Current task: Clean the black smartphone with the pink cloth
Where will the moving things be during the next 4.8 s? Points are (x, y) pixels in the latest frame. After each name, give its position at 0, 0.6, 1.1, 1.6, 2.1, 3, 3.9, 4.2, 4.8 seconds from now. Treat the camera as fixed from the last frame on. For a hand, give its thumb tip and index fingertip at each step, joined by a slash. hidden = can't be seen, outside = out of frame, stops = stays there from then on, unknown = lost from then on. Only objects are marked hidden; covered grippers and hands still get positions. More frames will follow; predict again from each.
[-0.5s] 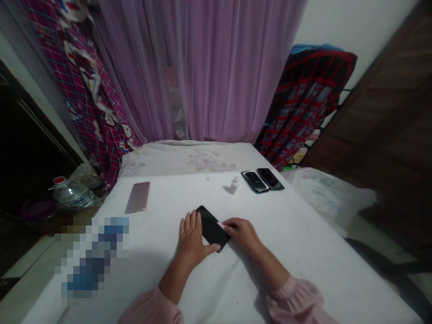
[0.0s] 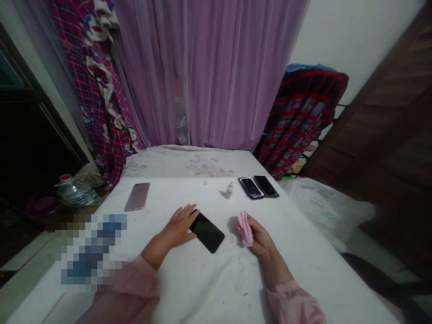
black smartphone: (207, 231) (209, 223) (213, 228) (216, 235) (214, 233) (206, 223) stops
pink cloth: (246, 229) (250, 228) (250, 233) (250, 233) (247, 235) (244, 236) (230, 224) (228, 225) (214, 231)
left hand: (193, 233)/(199, 212) (203, 238)/(193, 217) (200, 243)/(195, 222) (201, 251)/(197, 224) (201, 249)/(196, 226) (188, 232)/(189, 217) (197, 236)/(191, 216) stops
right hand: (243, 219)/(244, 214) (246, 216)/(245, 212) (245, 220)/(244, 213) (246, 221)/(244, 215) (243, 224)/(242, 220) (239, 222)/(237, 220) (231, 225)/(227, 223) (230, 226)/(226, 224) (216, 233)/(211, 231)

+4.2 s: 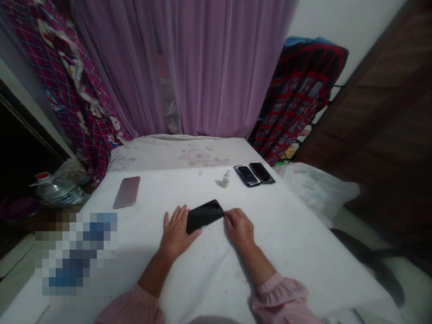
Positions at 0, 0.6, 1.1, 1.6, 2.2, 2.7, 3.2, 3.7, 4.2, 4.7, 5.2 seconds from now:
pink cloth: (225, 215) (211, 223) (218, 218) (225, 214) (219, 215) (207, 220) (205, 220) (219, 211) (212, 208) (207, 212) (216, 202)
right hand: (228, 216)/(223, 214) (213, 224)/(208, 223) (220, 221)/(214, 218) (227, 215)/(221, 212) (224, 220)/(215, 214) (213, 225)/(204, 220) (210, 223)/(203, 221) (222, 215)/(215, 213) (215, 211)/(211, 204) (207, 214)/(205, 214) (218, 204)/(216, 205)

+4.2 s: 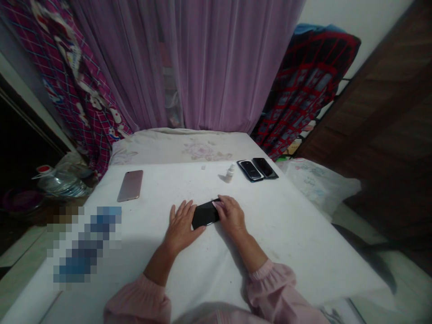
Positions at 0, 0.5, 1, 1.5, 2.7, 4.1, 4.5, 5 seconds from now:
black smartphone: (209, 213) (207, 214) (209, 213) (210, 212) (212, 212) (207, 208) (199, 208) (207, 208)
pink cloth: (217, 202) (211, 206) (220, 197) (218, 197) (206, 210) (222, 202) (208, 215) (225, 198)
left hand: (201, 225)/(196, 207) (201, 225)/(197, 207) (201, 226)/(196, 207) (201, 226)/(197, 207) (201, 226)/(197, 207) (192, 213)/(187, 202) (195, 213)/(190, 202) (194, 223)/(198, 201)
right hand: (219, 205)/(216, 198) (211, 208)/(209, 208) (221, 198)/(220, 199) (220, 200)/(217, 199) (208, 211)/(206, 212) (224, 205)/(219, 203) (212, 218)/(207, 217) (228, 200)/(224, 198)

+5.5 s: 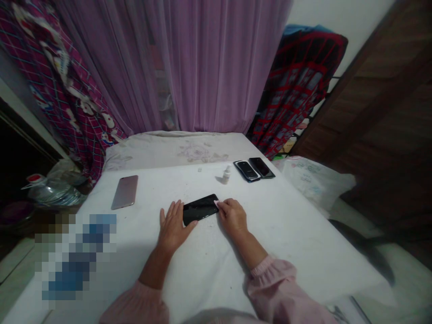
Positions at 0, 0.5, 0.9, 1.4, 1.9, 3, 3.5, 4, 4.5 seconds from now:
black smartphone: (201, 210) (201, 209) (200, 209) (200, 209) (200, 210) (204, 212) (203, 216) (204, 215) (208, 217)
pink cloth: (217, 203) (211, 208) (205, 207) (214, 196) (208, 193) (222, 207) (217, 201) (221, 210) (225, 201)
left hand: (192, 220)/(183, 204) (191, 220)/(184, 203) (192, 220)/(183, 204) (192, 220)/(184, 203) (192, 220)/(184, 204) (194, 226)/(189, 206) (193, 231)/(188, 209) (193, 231)/(187, 209) (193, 231)/(192, 208)
right hand: (219, 206)/(216, 205) (214, 210)/(210, 209) (209, 208)/(205, 210) (215, 199)/(212, 200) (210, 194)/(208, 195) (224, 210)/(221, 206) (219, 201)/(216, 200) (225, 212)/(220, 209) (227, 201)/(223, 199)

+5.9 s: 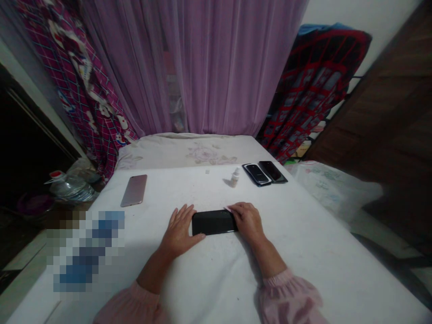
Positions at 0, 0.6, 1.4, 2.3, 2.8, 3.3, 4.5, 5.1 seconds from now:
pink cloth: (229, 209) (225, 209) (221, 210) (229, 209) (226, 211) (212, 215) (228, 215) (230, 220)
right hand: (234, 210)/(226, 208) (230, 211)/(222, 209) (224, 211)/(219, 211) (231, 210)/(227, 209) (228, 212)/(223, 211) (215, 216)/(211, 216) (231, 217)/(225, 217) (230, 220)/(225, 221)

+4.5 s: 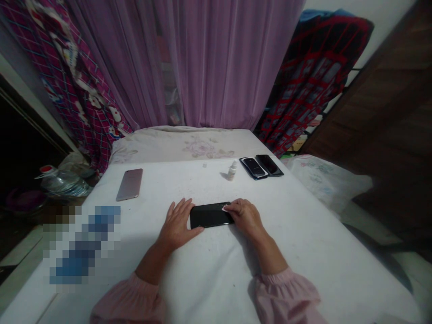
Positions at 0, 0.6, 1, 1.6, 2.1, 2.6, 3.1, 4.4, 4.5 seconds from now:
pink cloth: (225, 208) (227, 212) (216, 217) (214, 221) (227, 220) (231, 198) (217, 206) (218, 205) (210, 209)
right hand: (228, 210)/(223, 210) (227, 212)/(222, 214) (219, 216)/(213, 218) (216, 221)/(211, 223) (227, 221)/(223, 224) (232, 200)/(228, 197) (218, 207)/(214, 207) (220, 209)/(215, 207) (213, 211)/(208, 210)

